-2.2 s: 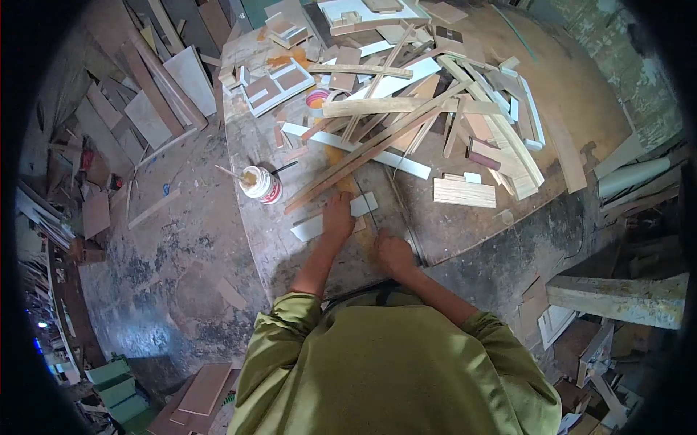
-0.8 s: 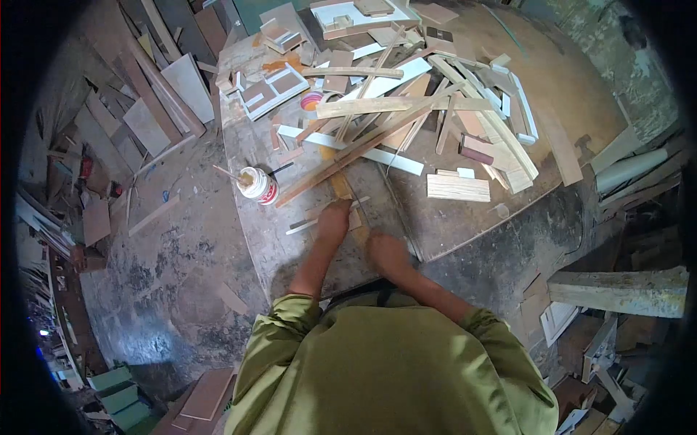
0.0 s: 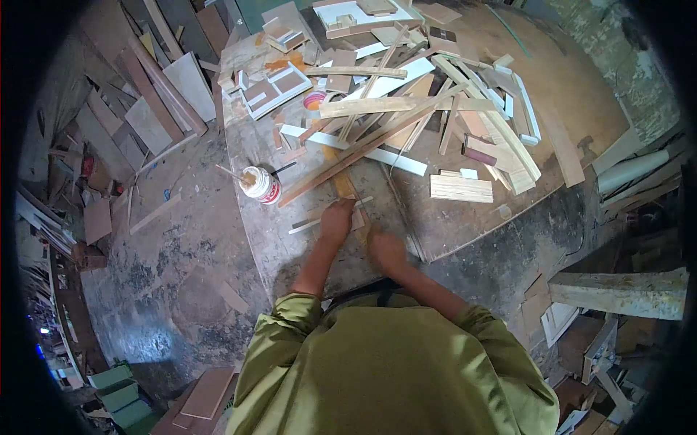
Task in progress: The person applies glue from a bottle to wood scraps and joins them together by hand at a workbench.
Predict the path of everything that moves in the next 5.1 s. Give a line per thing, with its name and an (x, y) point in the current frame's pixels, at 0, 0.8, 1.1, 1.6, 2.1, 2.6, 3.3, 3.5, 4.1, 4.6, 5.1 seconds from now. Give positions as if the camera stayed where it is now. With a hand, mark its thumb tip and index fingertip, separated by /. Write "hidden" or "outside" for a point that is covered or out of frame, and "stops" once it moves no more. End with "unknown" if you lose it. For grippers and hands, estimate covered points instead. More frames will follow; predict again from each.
hand saw: (362, 207) (362, 210) (355, 194) (357, 197) (358, 201) (355, 195) (356, 194) (359, 204) (355, 194) stops
right hand: (372, 237)/(377, 234) (374, 240)/(377, 241) (365, 220)/(370, 219) (370, 230)/(373, 227) (369, 231)/(374, 229) (367, 226)/(371, 225) (363, 220)/(368, 218) (369, 232)/(372, 229) (365, 224)/(369, 221) stops

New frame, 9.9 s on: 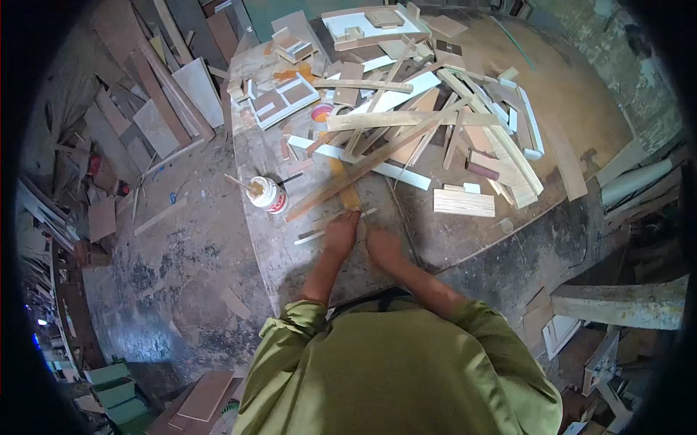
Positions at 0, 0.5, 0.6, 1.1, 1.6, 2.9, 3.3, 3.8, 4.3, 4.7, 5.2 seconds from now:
hand saw: (360, 207) (361, 210) (368, 222) (367, 220) (364, 217) (365, 220) (360, 206) (361, 211) (361, 207) (365, 220) (367, 220)
right hand: (371, 238)/(374, 234) (375, 243)/(377, 239) (380, 256)/(384, 252) (378, 255)/(381, 252) (378, 253)/(382, 253) (375, 245)/(379, 242) (372, 238)/(374, 234) (374, 243)/(376, 240) (374, 238)/(377, 235) (375, 249)/(380, 244) (378, 254)/(380, 250)

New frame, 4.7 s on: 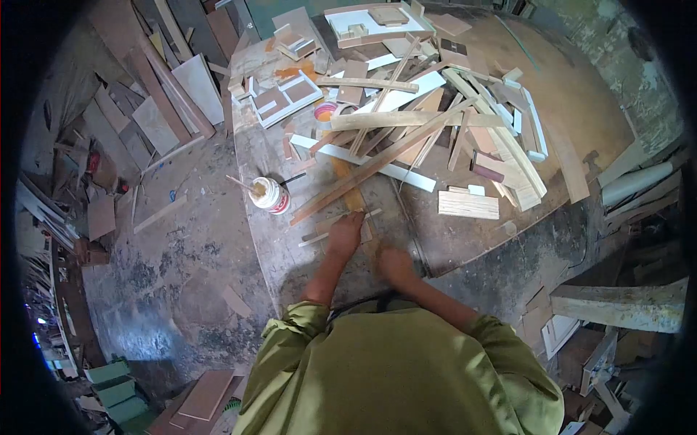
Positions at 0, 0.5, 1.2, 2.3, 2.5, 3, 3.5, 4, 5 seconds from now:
hand saw: (369, 222) (371, 221) (364, 203) (366, 211) (366, 209) (371, 224) (367, 213) (367, 210) (365, 205)
right hand: (380, 252)/(384, 246) (382, 256)/(385, 252) (374, 232)/(377, 228) (376, 238)/(379, 237) (377, 243)/(379, 241) (380, 255)/(383, 250) (379, 243)/(381, 239) (377, 238)/(379, 236) (373, 232)/(377, 228)

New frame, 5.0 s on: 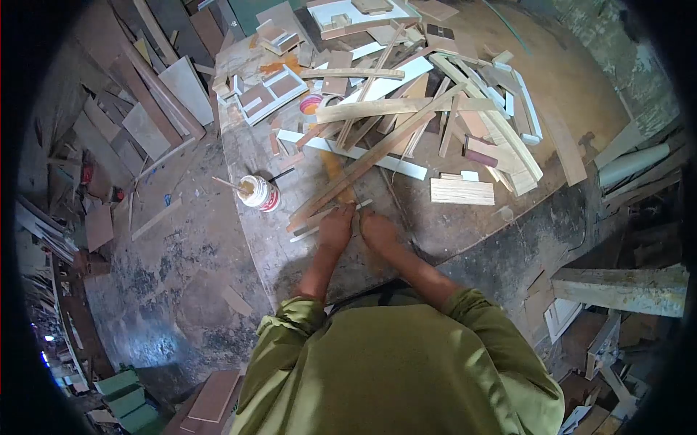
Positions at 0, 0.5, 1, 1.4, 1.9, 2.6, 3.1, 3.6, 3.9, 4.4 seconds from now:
hand saw: (355, 197) (356, 197) (358, 203) (356, 198) (358, 209) (360, 208) (363, 216) (361, 210) (359, 199) (364, 210)
right hand: (365, 224)/(369, 220) (366, 219)/(369, 216) (370, 230)/(372, 224) (366, 221)/(368, 218) (370, 237)/(374, 235) (372, 236)/(375, 234) (376, 248)/(381, 245) (375, 245)/(380, 242) (369, 229)/(373, 225) (374, 241)/(377, 236)

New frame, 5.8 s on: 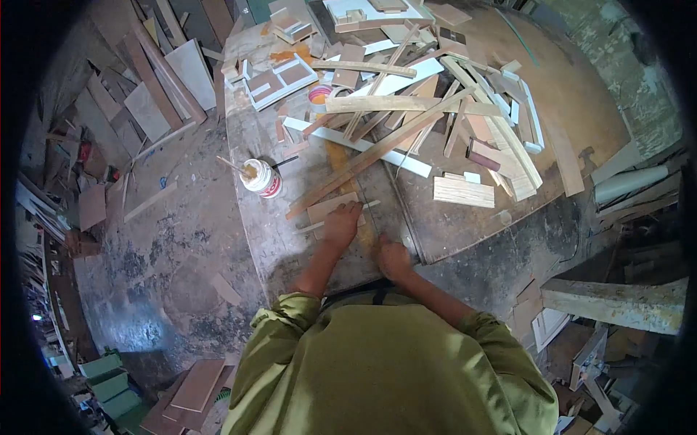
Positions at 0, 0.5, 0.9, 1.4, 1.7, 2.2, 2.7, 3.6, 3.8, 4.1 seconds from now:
hand saw: (369, 215) (367, 208) (363, 198) (362, 198) (368, 211) (364, 201) (362, 195) (363, 198) (368, 215) (365, 204)
right hand: (377, 249)/(383, 246) (376, 242)/(380, 240) (371, 223)/(374, 223) (370, 227)/(375, 225) (378, 245)/(382, 242) (374, 232)/(377, 228) (371, 222)/(373, 219) (371, 229)/(376, 225) (379, 246)/(383, 243) (375, 236)/(379, 233)

